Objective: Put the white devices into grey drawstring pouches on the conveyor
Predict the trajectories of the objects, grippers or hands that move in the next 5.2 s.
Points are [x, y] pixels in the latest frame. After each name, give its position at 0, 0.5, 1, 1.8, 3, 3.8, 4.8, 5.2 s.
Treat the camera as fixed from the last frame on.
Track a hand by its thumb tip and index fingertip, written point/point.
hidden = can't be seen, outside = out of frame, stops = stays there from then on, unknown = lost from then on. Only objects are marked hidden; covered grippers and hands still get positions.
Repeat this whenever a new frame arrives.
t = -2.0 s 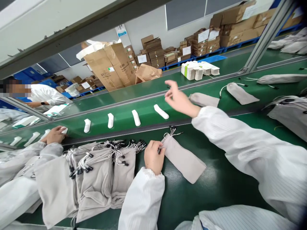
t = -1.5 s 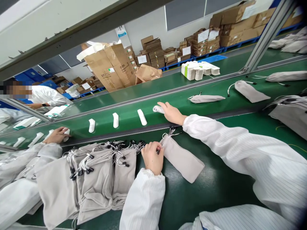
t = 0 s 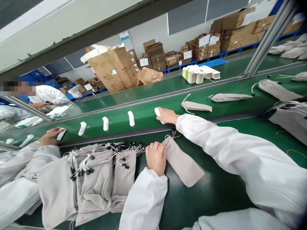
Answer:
white device: [159, 114] [164, 113] [172, 119] [170, 125] hidden hidden hidden hidden
grey drawstring pouch: [184, 163] [187, 167] [187, 170] [188, 173] [240, 95] stops
white device: [131, 118] [131, 118] [131, 118] [131, 118] [131, 118] [168, 119] hidden hidden
grey drawstring pouch: hidden hidden hidden hidden [181, 167] [178, 169] [188, 123] [193, 102]
white device: [106, 123] [106, 123] [106, 123] [106, 123] [106, 123] [106, 123] [106, 123] [152, 113]
left hand: [163, 148]/[165, 150] [162, 148]/[164, 150] [160, 148]/[166, 151] [170, 151]/[168, 154] [161, 150]/[163, 151] [160, 147]/[162, 151] [161, 140]/[161, 138] [158, 141]/[161, 143]
right hand: [158, 118]/[158, 109] [164, 118]/[163, 100] [169, 123]/[172, 101] [165, 131]/[171, 104] [171, 100]/[170, 91] [164, 121]/[170, 98] [165, 95]/[166, 82] [157, 116]/[155, 110]

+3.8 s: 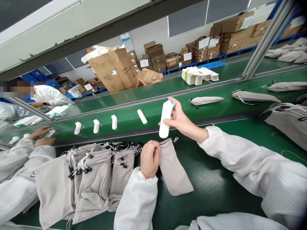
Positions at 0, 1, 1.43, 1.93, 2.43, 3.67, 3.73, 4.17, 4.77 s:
grey drawstring pouch: [174, 167] [183, 123] [188, 102] [188, 102] [188, 102] hidden hidden hidden hidden
white device: [142, 116] [142, 116] [150, 113] [156, 125] hidden hidden hidden hidden hidden
grey drawstring pouch: hidden [177, 146] [175, 148] [170, 155] [178, 144] hidden hidden hidden hidden
grey drawstring pouch: hidden hidden hidden hidden [163, 142] hidden hidden [155, 149] [185, 110]
white device: [96, 126] [96, 126] [96, 126] [96, 126] [96, 126] [96, 126] [96, 126] [96, 126] [123, 127]
left hand: [157, 147]/[160, 151] [159, 140]/[160, 138] [156, 141]/[159, 143] [160, 139]/[158, 141] [149, 136]/[150, 135] unknown
right hand: [162, 121]/[168, 99] [164, 96]/[164, 83] [156, 117]/[153, 110] [160, 126]/[158, 114] [195, 103]/[201, 104] unknown

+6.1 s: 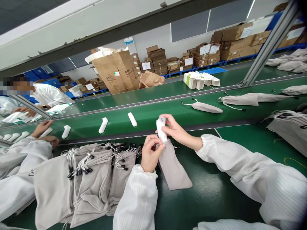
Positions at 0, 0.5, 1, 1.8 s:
grey drawstring pouch: [173, 167] [167, 161] [190, 112] [190, 112]
white device: [132, 119] [132, 119] [132, 119] [159, 119]
grey drawstring pouch: hidden hidden [169, 156] [174, 167]
left hand: [164, 144]/[162, 146] [142, 135]/[146, 136] [154, 144]/[156, 142] [159, 147]/[163, 149]
right hand: [160, 128]/[160, 119] [179, 127]/[181, 130] [151, 115]/[148, 105] [160, 123]/[163, 103]

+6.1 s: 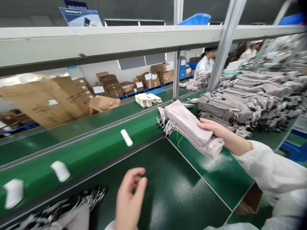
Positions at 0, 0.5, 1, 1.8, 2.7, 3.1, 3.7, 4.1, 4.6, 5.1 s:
stack of grey pouches: [193, 128] [187, 139] [223, 109] [135, 218] stops
white device: [127, 137] [127, 137] [127, 137] [144, 131] hidden hidden hidden hidden hidden hidden
grey drawstring pouch: hidden hidden hidden [137, 201] [139, 205] [138, 202] [134, 207] [138, 158] [148, 129] [148, 129]
white device: [60, 171] [60, 171] [60, 171] [60, 171] [60, 171] [60, 171] [60, 171] [60, 171] [123, 139] [115, 160]
left hand: [145, 177]/[141, 171] [165, 156]/[168, 163] [188, 138]/[186, 135] [115, 187]/[107, 177] [113, 177]/[112, 181] [108, 186]/[110, 189] [94, 189]/[93, 199] [101, 187]/[103, 186] [113, 185]/[117, 189] [118, 183]/[115, 188]
right hand: [196, 124]/[191, 122] [192, 131]/[188, 125] [227, 107]/[223, 99] [143, 132]/[144, 129] [117, 168]/[111, 175] [124, 163]/[123, 171] [125, 166]/[124, 170] [142, 123]/[143, 121] [131, 142]/[126, 137] [114, 159]/[113, 140]

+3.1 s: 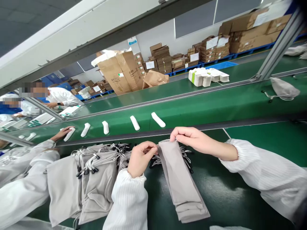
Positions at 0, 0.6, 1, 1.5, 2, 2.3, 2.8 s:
grey drawstring pouch: [178, 172] [176, 174] [191, 137] [219, 109] stops
white device: [158, 119] [158, 119] [158, 119] [170, 114] [167, 130] hidden hidden
grey drawstring pouch: hidden hidden [177, 173] [177, 173] [177, 176] [169, 166] [200, 111]
left hand: [157, 148]/[157, 150] [147, 145]/[146, 151] [151, 145]/[152, 145] [158, 148]/[161, 153] [166, 149]/[164, 153] [152, 142]/[148, 144] [159, 149]/[161, 146]
right hand: [175, 136]/[172, 143] [174, 139]/[172, 142] [210, 99]/[214, 97] [176, 118]/[172, 112] [168, 129]/[167, 111] [176, 133]/[177, 135] [169, 108]/[167, 97]

